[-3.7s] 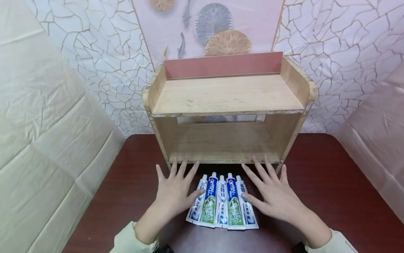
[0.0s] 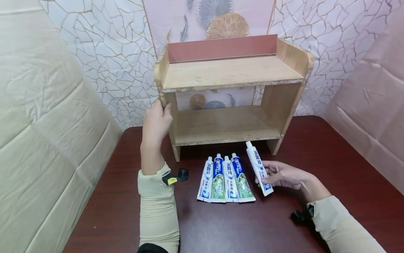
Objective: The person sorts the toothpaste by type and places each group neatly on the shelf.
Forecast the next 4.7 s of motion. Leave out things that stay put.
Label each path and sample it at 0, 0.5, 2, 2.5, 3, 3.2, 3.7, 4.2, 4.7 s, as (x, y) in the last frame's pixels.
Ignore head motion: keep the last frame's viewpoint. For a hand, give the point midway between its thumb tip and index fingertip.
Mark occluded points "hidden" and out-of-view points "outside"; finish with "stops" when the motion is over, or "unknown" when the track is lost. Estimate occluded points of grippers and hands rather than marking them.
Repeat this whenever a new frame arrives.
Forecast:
white toothpaste tube: (260, 169) (259, 166) (245, 126) (228, 120) (222, 93) (224, 75) (231, 60) (245, 57) (247, 57)
right hand: (261, 174) (259, 168) (246, 126) (230, 119) (223, 92) (225, 76) (231, 60) (242, 58) (247, 59)

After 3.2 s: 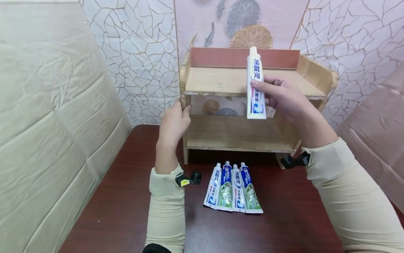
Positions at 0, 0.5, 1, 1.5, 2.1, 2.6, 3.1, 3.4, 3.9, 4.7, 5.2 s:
white toothpaste tube: (256, 84) (260, 71) (270, 69) (272, 69) (272, 69) (272, 69) (273, 69) (273, 69) (273, 69) (271, 70) (270, 72)
right hand: (253, 85) (258, 70) (267, 69) (271, 70) stops

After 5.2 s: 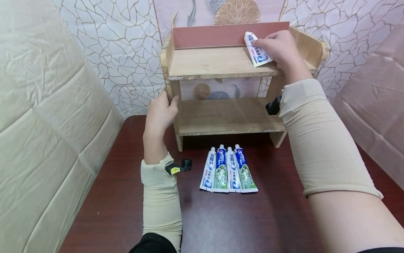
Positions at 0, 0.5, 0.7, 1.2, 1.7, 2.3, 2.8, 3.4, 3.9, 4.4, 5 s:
white toothpaste tube: (257, 50) (251, 55) stops
right hand: (259, 48) (258, 46) (258, 47) (259, 46) (258, 44) (250, 51) (254, 50) (260, 47) (262, 47) (269, 48) (269, 87)

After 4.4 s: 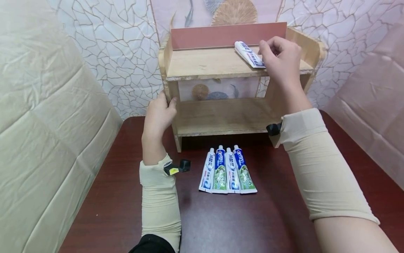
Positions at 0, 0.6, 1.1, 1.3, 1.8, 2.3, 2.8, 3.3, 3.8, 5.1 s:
right hand: (266, 48) (266, 87) (254, 111) (252, 116) (251, 117) (249, 119) (242, 124) (241, 125) stops

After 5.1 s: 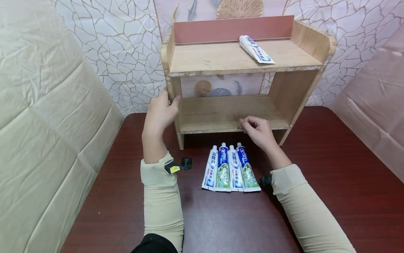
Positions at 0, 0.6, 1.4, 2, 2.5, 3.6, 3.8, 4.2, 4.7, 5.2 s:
right hand: (244, 125) (245, 125) (242, 126) (242, 125) (243, 125) (240, 104) (240, 100) (238, 94) (228, 123) (247, 164)

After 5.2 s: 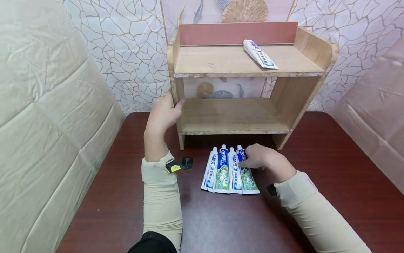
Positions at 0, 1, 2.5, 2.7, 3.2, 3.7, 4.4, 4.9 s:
blue and green Crest toothpaste tube: (245, 170) (250, 162) (248, 150) (246, 142) (241, 131) (237, 125) (237, 120) (236, 119)
right hand: (247, 166) (248, 158) (245, 145) (244, 137) (242, 128) (237, 116) (236, 111) (245, 116)

